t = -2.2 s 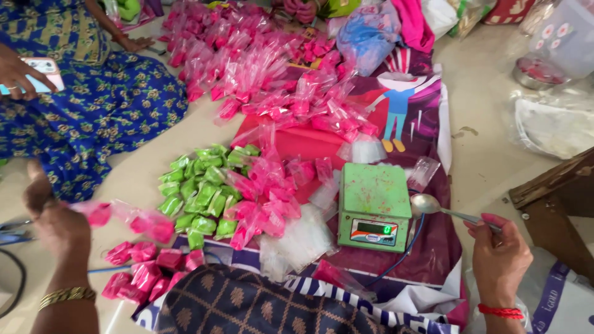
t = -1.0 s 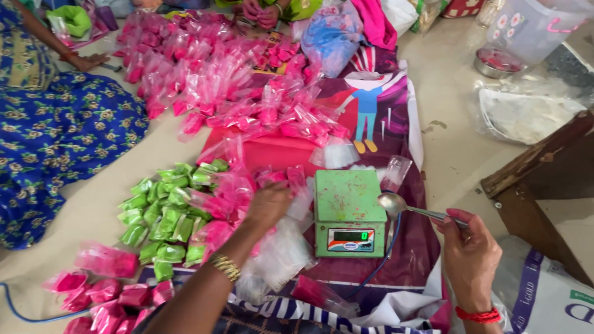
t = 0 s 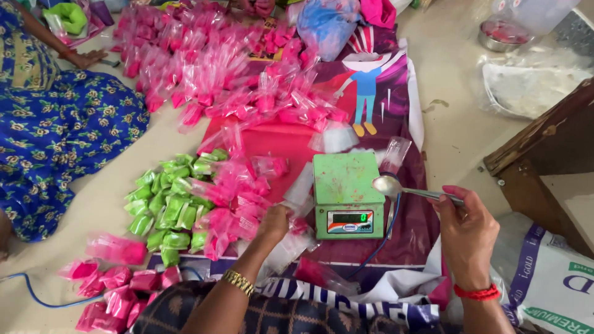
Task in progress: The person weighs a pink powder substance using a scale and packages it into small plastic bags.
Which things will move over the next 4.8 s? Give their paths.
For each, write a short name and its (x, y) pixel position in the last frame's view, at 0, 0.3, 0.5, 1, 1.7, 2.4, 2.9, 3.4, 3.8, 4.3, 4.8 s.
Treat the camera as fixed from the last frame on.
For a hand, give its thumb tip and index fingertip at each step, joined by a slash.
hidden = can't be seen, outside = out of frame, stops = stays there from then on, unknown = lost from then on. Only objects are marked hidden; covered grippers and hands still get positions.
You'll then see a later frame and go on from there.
metal spoon: (410, 191) (411, 192) (411, 194) (414, 192) (419, 188) (418, 189) (415, 195) (415, 195) (389, 196) (359, 172) (317, 252)
small clear bag of pink powder: (298, 224) (293, 205) (292, 218) (316, 183) (338, 173) stops
long open clear bag of pink powder: (318, 275) (318, 275) (318, 275) (318, 275) (318, 275) (318, 275) (302, 271) (322, 260) (312, 257) (317, 257) (317, 259)
left hand: (282, 212)/(284, 212) (281, 197)/(288, 192) (282, 208)/(288, 206) (305, 170)/(314, 165) (332, 158)/(332, 153) (301, 236)/(305, 226) (340, 292)/(343, 291) (305, 265)/(311, 271) (300, 250)/(309, 241) (307, 256)/(316, 243) (304, 256)/(319, 247)
right hand: (443, 198)/(447, 191) (445, 199)/(446, 191) (444, 198)/(446, 191) (447, 198)/(449, 189) (452, 195)/(454, 187) (452, 195)/(453, 188) (445, 199)/(448, 192) (447, 199)/(449, 192) (433, 205)/(436, 191) (389, 179)/(390, 168) (332, 256)/(328, 244)

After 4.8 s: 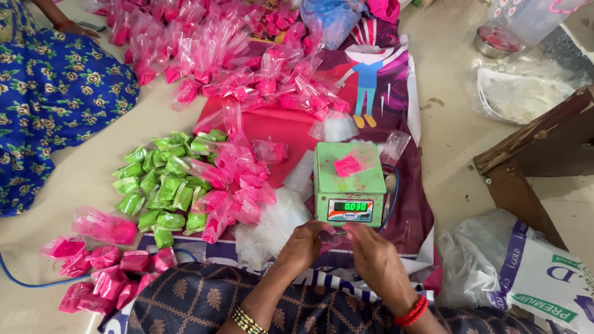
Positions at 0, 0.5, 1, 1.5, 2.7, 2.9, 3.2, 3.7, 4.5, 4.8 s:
metal spoon: (338, 233) (339, 237) (345, 236) (338, 237) (433, 175) (412, 165) (391, 166) (351, 240) (336, 237) (343, 235)
right hand: (353, 237)/(350, 225) (346, 238)/(346, 230) (364, 235)/(363, 228) (350, 236)/(352, 228) (476, 189)/(475, 185) (445, 176)/(446, 173) (411, 196)/(403, 183) (379, 242)/(378, 231) (349, 235)/(348, 227) (359, 234)/(357, 224)

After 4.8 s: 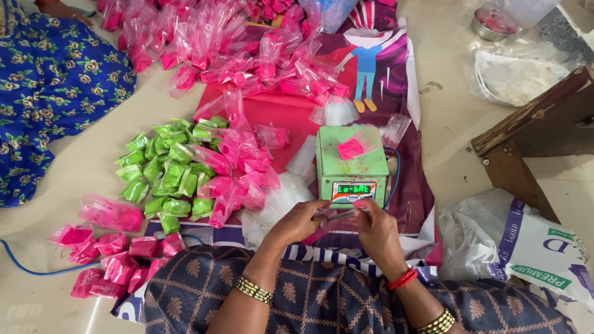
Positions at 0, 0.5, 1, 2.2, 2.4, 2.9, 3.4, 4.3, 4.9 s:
metal spoon: (342, 214) (332, 219) (358, 218) (360, 217) (359, 223) (361, 221) (372, 214) (393, 142) (395, 145)
right hand: (357, 213)/(355, 204) (340, 217)/(339, 209) (386, 219)/(384, 214) (387, 221)/(385, 216) (385, 223)/(384, 217) (389, 223)/(387, 219) (410, 221)/(406, 216) (420, 144)/(421, 139) (419, 153)/(422, 148)

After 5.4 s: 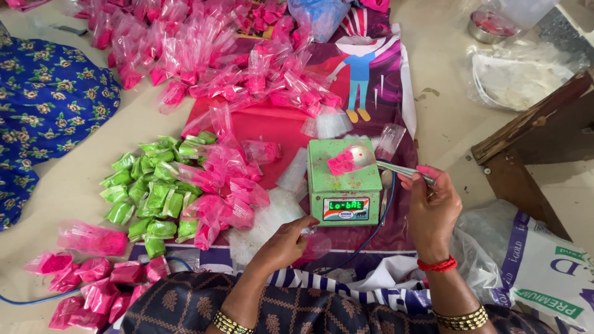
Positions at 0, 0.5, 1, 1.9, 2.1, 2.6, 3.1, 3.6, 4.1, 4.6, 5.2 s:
metal spoon: (386, 165) (390, 165) (388, 165) (387, 161) (381, 168) (382, 165) (379, 211) (316, 242) (312, 237) (329, 237) (320, 240)
right hand: (414, 174)/(416, 170) (420, 173)/(420, 169) (417, 174)/(419, 169) (415, 175)/(416, 167) (399, 179)/(396, 172) (405, 179)/(406, 172) (419, 209)/(419, 199) (326, 242)/(326, 232) (322, 240)/(321, 229) (341, 233)/(341, 226) (332, 236)/(331, 226)

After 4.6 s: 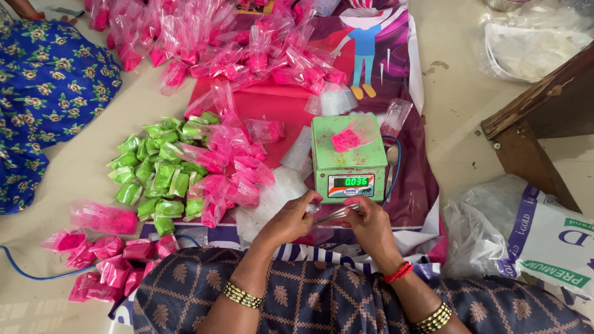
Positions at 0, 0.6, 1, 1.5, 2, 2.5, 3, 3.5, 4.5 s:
metal spoon: (334, 215) (325, 218) (341, 215) (319, 219) (331, 218) (352, 214) (410, 168) (404, 139) (332, 213)
long open clear bag of pink powder: (324, 223) (322, 228) (320, 223) (317, 226) (311, 229) (310, 225) (312, 226) (314, 224) (315, 223)
right hand: (346, 211)/(345, 204) (336, 213)/(336, 204) (360, 211)/(357, 206) (332, 215)/(329, 208) (344, 214)/(342, 211) (378, 210)/(376, 208) (457, 184)/(454, 178) (429, 161)/(430, 153) (347, 218)/(347, 207)

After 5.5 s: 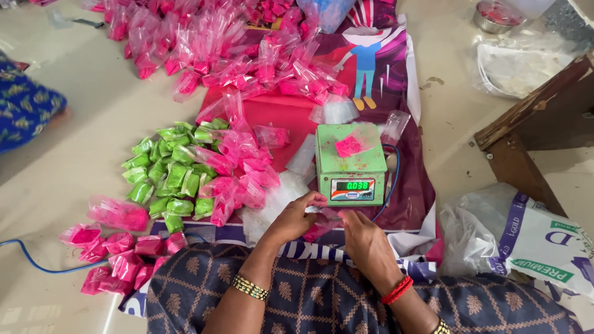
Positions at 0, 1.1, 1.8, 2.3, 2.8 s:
metal spoon: (332, 219) (332, 219) (332, 222) (345, 220) (372, 222)
left hand: (314, 217)/(323, 200) (296, 224)/(298, 222) stops
right hand: (346, 225)/(342, 214) (352, 216)/(351, 210) (349, 217)/(347, 212) (370, 216)/(367, 216) (404, 223)/(399, 219)

